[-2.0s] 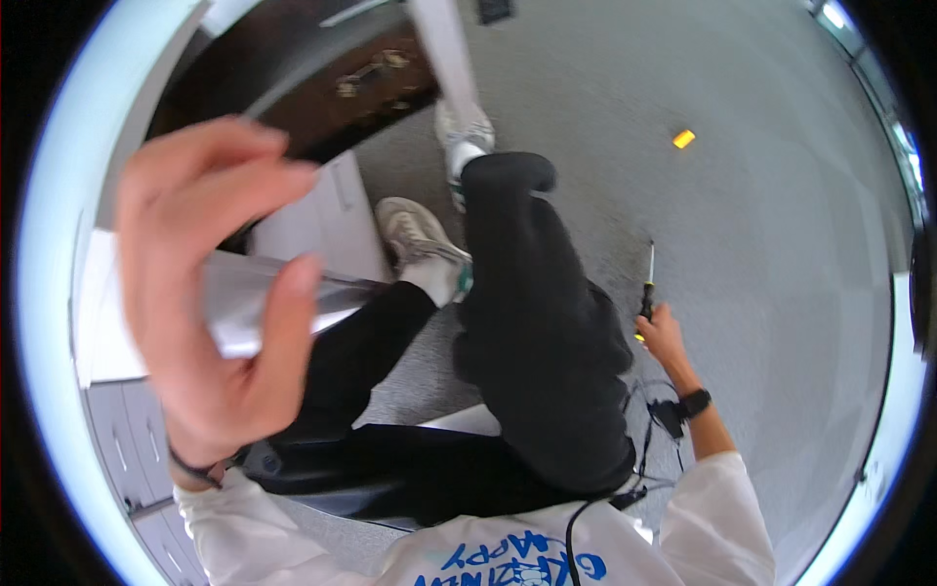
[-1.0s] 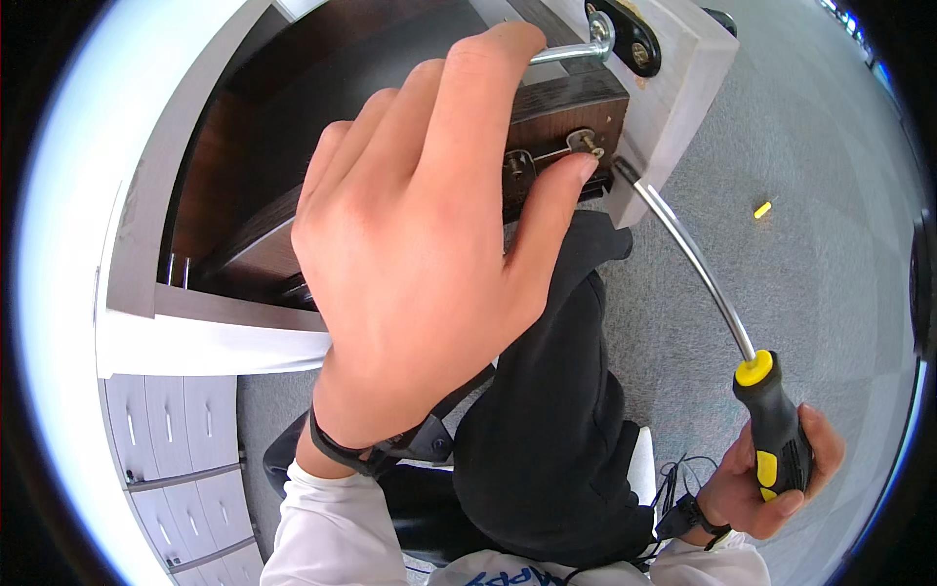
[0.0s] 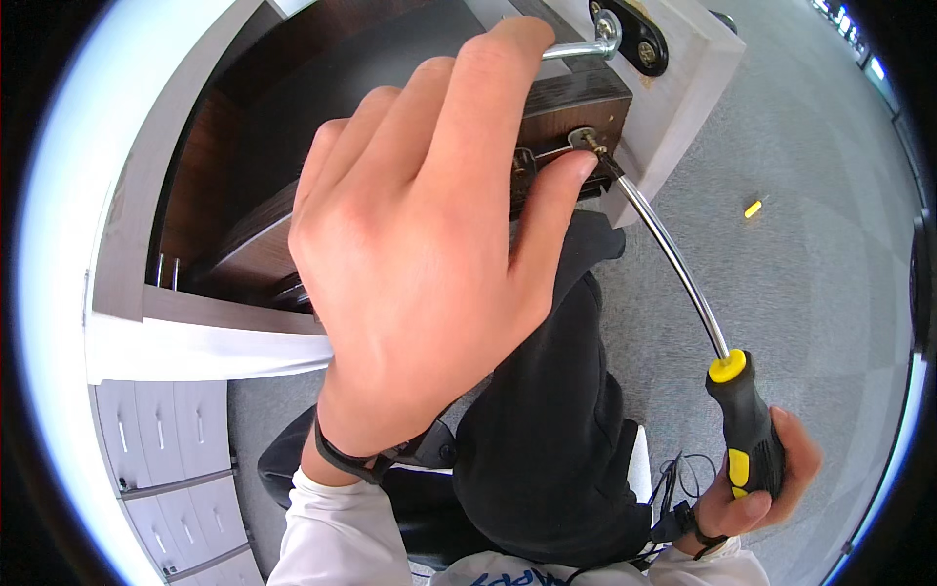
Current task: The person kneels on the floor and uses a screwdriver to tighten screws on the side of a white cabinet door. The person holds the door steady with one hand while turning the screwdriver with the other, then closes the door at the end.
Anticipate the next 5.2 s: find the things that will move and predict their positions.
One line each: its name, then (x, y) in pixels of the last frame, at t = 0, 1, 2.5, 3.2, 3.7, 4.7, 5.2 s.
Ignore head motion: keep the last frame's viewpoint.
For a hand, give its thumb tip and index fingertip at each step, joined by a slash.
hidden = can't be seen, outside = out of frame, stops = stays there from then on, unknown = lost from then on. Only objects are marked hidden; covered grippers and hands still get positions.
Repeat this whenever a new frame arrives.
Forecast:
black and yellow long screwdriver: (731, 379) (719, 377) (715, 358) (718, 325) (710, 319) (681, 333) (692, 328)
small brass screw: (594, 145) (584, 136) (573, 117) (566, 107) (558, 102) (545, 105) (541, 104)
left hand: (563, 153)/(544, 44) (519, 136)/(536, 32) (516, 122)/(513, 33) (491, 112)/(502, 18) (490, 106)/(497, 15) (481, 126)/(489, 13) (488, 132)/(499, 100)
right hand: (755, 507)/(782, 412) (668, 532)/(789, 513) (674, 524)/(805, 516) (724, 501)/(813, 427) (698, 509)/(800, 440) (646, 498)/(766, 471) (645, 546)/(779, 447)

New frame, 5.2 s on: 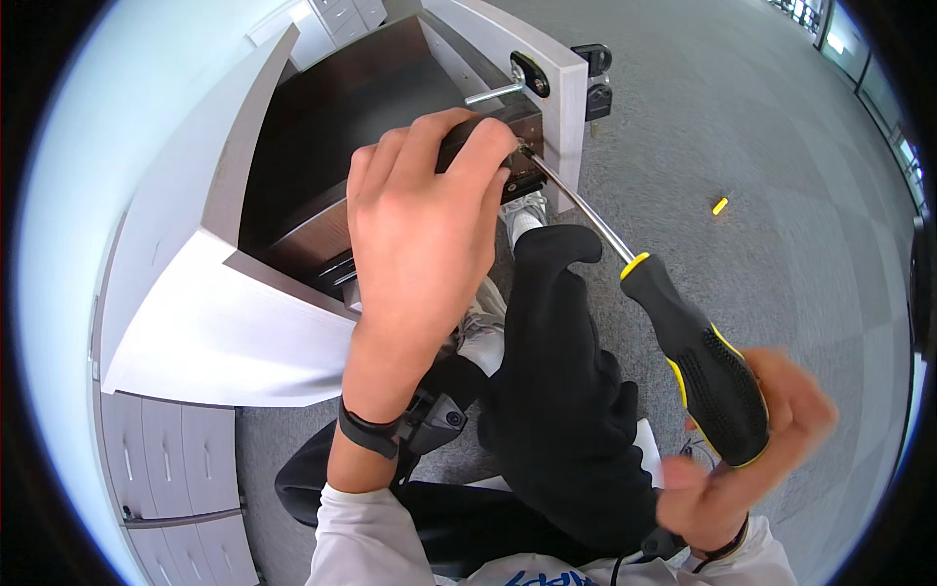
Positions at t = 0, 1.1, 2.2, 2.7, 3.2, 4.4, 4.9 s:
black and yellow long screwdriver: (647, 281) (641, 281) (626, 296) (659, 286) (650, 287) (631, 302) (637, 295)
left hand: (491, 173)/(498, 150) (493, 156)/(484, 148) (493, 158)/(473, 119) (510, 152)/(485, 122) (504, 160)/(473, 135) (512, 157)/(487, 137) (512, 163)/(489, 140)
right hand: (655, 453)/(746, 362) (632, 432)/(738, 336) (626, 423)/(705, 352) (654, 379)/(723, 346) (665, 377)/(708, 339) (630, 392)/(674, 340) (646, 393)/(692, 344)

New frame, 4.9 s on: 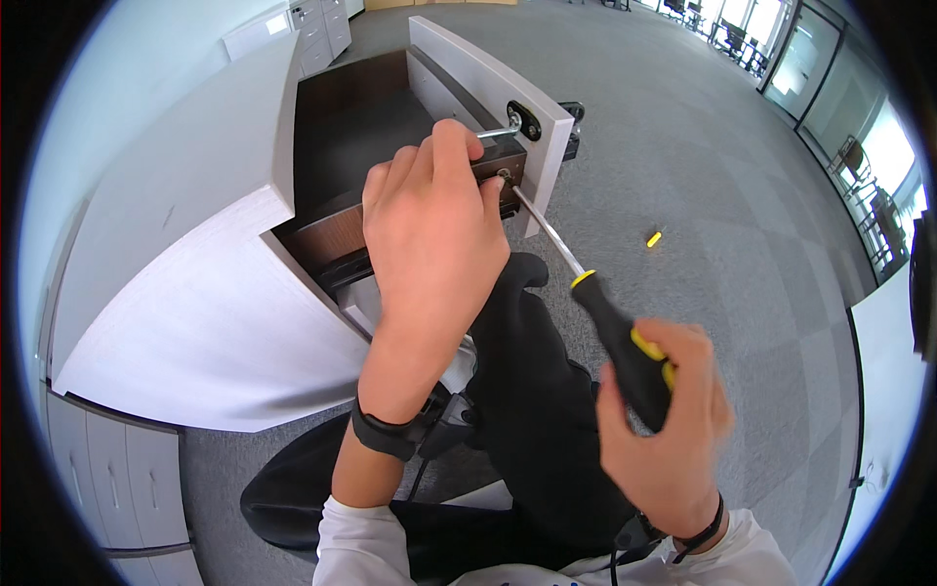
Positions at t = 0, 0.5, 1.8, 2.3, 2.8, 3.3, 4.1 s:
black and yellow long screwdriver: (591, 293) (615, 282) (595, 304) (609, 289) (600, 287) (608, 305) (609, 280)
small brass screw: (509, 182) (508, 180) (503, 185) (508, 185) (502, 188) (508, 186) (489, 183)
left hand: (483, 184)/(471, 161) (480, 189)/(473, 171) (483, 185)/(470, 176) (479, 176)/(472, 179) (482, 183)/(471, 178) (483, 181)/(464, 175) (463, 181)/(447, 174)
right hand: (603, 377)/(641, 327) (647, 318)/(645, 309) (606, 363)/(629, 321) (659, 283)/(617, 293) (626, 377)/(644, 292) (628, 388)/(647, 329) (635, 356)/(653, 294)

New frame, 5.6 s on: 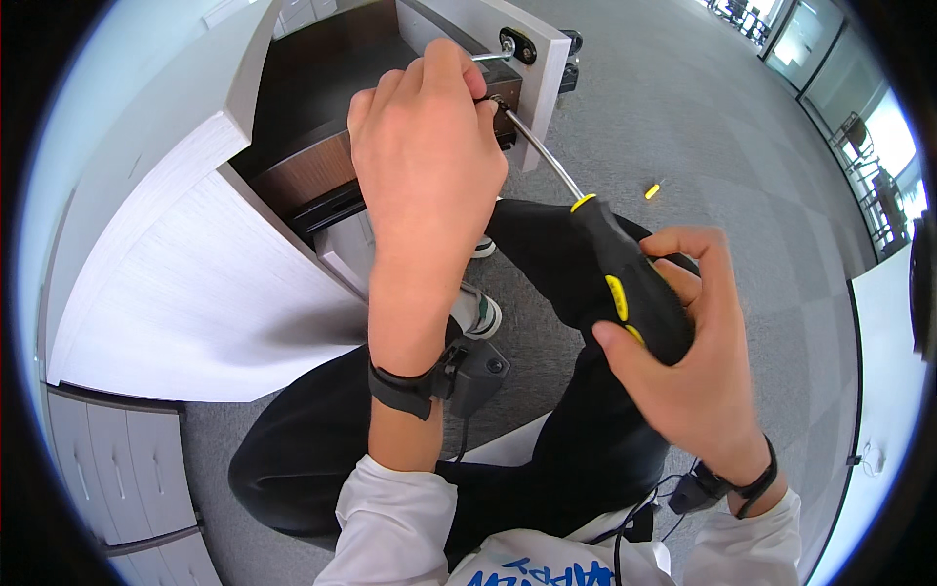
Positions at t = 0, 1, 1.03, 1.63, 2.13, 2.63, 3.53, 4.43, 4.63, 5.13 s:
black and yellow long screwdriver: (593, 217) (608, 205) (604, 211) (604, 207) (605, 207) (601, 212) (580, 207) (595, 206) (607, 232) (577, 260)
left hand: (476, 106)/(466, 93) (482, 103)/(478, 95) (483, 103)/(479, 95) (485, 94)/(481, 99) (482, 98)/(481, 100) (492, 103)/(477, 86) (475, 93)/(448, 89) (440, 112)/(449, 69) (443, 118)/(448, 76) (437, 128)/(419, 99)
right hand: (602, 315)/(634, 276) (621, 280)/(643, 223) (616, 284)/(645, 216) (616, 260)/(629, 206) (619, 247)/(622, 219) (627, 283)/(632, 207) (588, 260)/(605, 215) (600, 247)/(614, 222) (611, 276)/(621, 241) (572, 305)/(583, 242)

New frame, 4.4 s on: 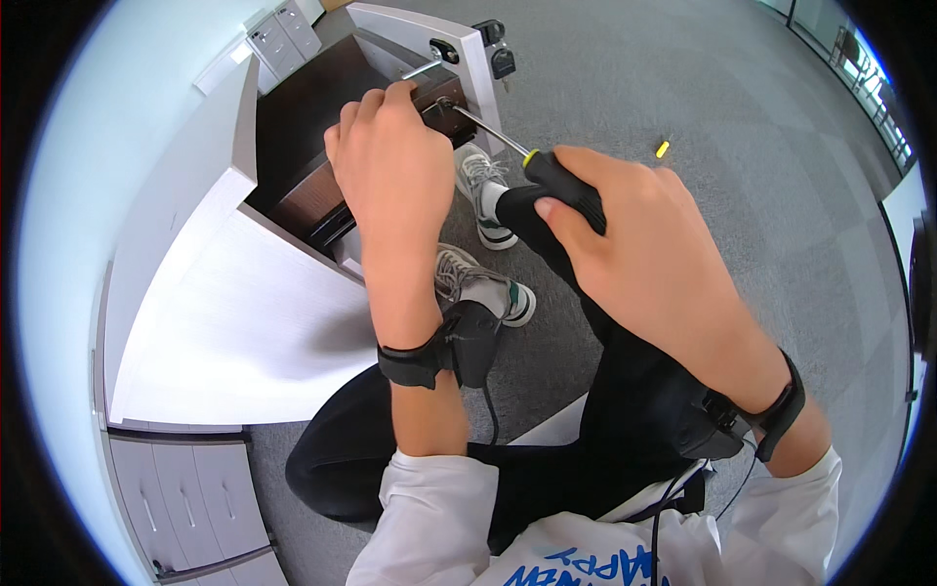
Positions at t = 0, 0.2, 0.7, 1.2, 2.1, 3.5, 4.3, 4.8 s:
black and yellow long screwdriver: (542, 167) (562, 187) (551, 221) (542, 215) (543, 221) (516, 212) (496, 205) (506, 212)
left hand: (405, 127)/(404, 91) (406, 132)/(401, 97) (408, 141)/(387, 121) (404, 138)/(386, 118) (408, 140)/(389, 121) (404, 144)/(386, 123) (482, 195)/(486, 228) (504, 213)/(546, 222)
right hand: (554, 201)/(567, 177) (573, 224)/(579, 192) (555, 262)/(554, 204) (546, 257)/(545, 201) (594, 313)/(574, 240) (574, 282)/(532, 235) (518, 275)/(576, 226) (564, 322)/(562, 243)

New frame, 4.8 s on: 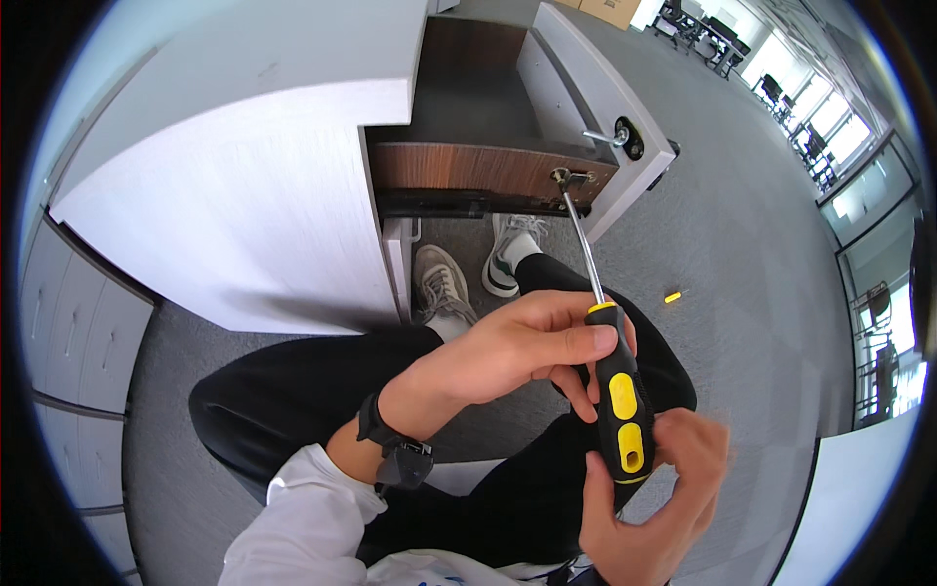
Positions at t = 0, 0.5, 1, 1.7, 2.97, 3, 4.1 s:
black and yellow long screwdriver: (608, 322) (606, 315) (599, 309) (607, 298) (625, 216) (623, 213) (631, 187)
small brass screw: (562, 182) (566, 180) (566, 179) (565, 173) (562, 128) stops
left hand: (609, 324)/(623, 348) (610, 363)/(649, 315) (603, 353)/(660, 311) (604, 346)/(656, 299) (509, 131)/(529, 93) (510, 128)/(529, 92) (507, 134)/(521, 102)
right hand: (589, 449)/(658, 397) (580, 474)/(647, 449) (558, 470)/(651, 447) (596, 442)/(665, 408) (615, 266)/(670, 268) (609, 256)/(665, 265) (655, 246)/(693, 242)

